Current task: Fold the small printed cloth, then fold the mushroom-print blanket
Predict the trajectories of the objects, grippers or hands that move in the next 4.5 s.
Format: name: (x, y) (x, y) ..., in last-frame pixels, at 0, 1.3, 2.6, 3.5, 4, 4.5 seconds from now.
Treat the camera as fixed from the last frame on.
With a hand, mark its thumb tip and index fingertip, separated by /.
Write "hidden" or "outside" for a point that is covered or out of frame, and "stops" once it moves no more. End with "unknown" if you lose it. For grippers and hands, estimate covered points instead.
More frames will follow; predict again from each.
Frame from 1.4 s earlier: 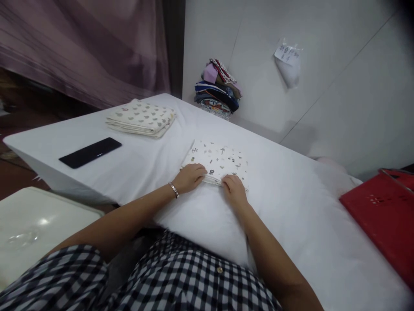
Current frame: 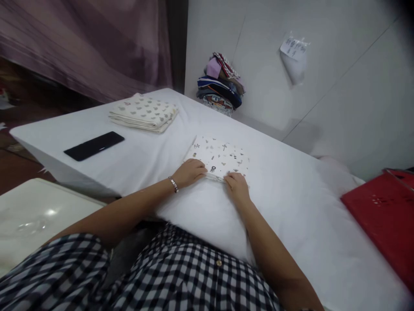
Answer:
small folded white printed cloth: (219, 159) (219, 160) (219, 163) (216, 160) (219, 159) (256, 173)
left hand: (205, 174)/(206, 173) (194, 165)/(194, 166) (212, 148)/(207, 141) unknown
right hand: (227, 180)/(223, 179) (235, 184)/(231, 181) (234, 155)/(238, 150) (247, 172)/(252, 170) (243, 167)/(241, 168) (282, 182)/(282, 182)

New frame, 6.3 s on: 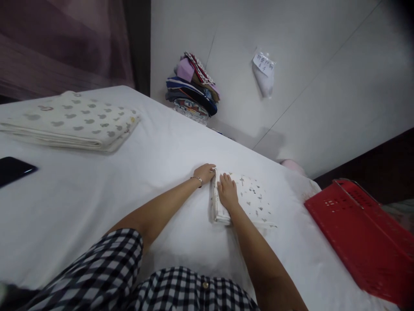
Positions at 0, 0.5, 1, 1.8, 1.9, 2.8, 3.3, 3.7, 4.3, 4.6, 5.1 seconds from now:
left hand: (213, 173)/(216, 167) (213, 171)/(218, 170) (211, 170)/(216, 169) (215, 170)/(217, 168) (219, 172)/(219, 168) (233, 201)/(230, 188) (233, 219)/(234, 204) (233, 219)/(233, 204) (233, 219)/(234, 204) (230, 219)/(230, 203) (240, 214)/(235, 199)

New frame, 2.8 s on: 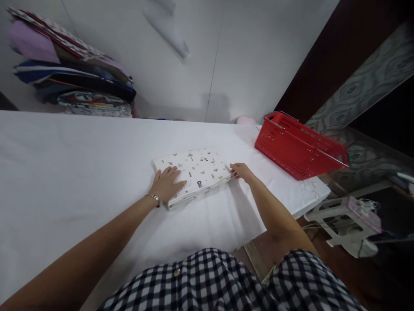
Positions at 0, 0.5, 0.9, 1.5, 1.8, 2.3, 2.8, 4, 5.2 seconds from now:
left hand: (184, 181)/(180, 171) (190, 196)/(188, 183) (190, 196)/(188, 183) (190, 196)/(188, 183) (186, 199)/(184, 184) (191, 189)/(186, 178) (191, 178)/(183, 169) (185, 171)/(176, 161) (167, 184)/(156, 180)
right hand: (230, 165)/(230, 169) (225, 173)/(230, 176) (224, 173)/(230, 176) (224, 172)/(226, 168) (225, 173)/(226, 168) (213, 166)/(213, 158) (204, 167)/(204, 159) (200, 166)/(201, 159) (221, 167)/(224, 169)

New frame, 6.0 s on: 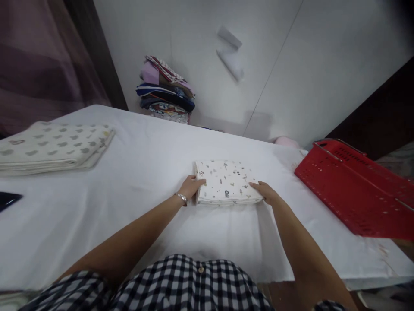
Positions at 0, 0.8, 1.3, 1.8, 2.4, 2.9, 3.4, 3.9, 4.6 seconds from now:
small folded white printed cloth: (227, 181) (200, 188) (202, 190) (190, 190) stops
left hand: (205, 179)/(196, 176) (176, 167)/(175, 172) (168, 172)/(168, 165) unknown
right hand: (249, 183)/(251, 183) (235, 185)/(234, 187) (221, 178)/(223, 176) (212, 183)/(214, 186) (206, 177)/(209, 177) (168, 203)/(168, 188) (152, 218)/(155, 197) (149, 221)/(153, 197) unknown

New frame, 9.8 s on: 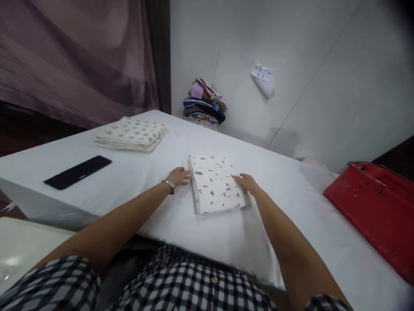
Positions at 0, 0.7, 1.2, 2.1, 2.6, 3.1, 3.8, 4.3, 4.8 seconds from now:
small folded white printed cloth: (217, 182) (231, 185) (236, 186) (236, 186) (237, 186) (236, 186) (237, 187) (237, 187) (232, 185)
left hand: (191, 170)/(186, 167) (208, 176)/(199, 173) (221, 177)/(212, 177) unknown
right hand: (235, 177)/(239, 175) (248, 183)/(250, 185) (252, 185)/(254, 186) (252, 185)/(253, 187) (252, 185)/(253, 187) (252, 185)/(253, 188) (250, 181)/(255, 178) (251, 183)/(255, 180) (222, 187)/(221, 180)

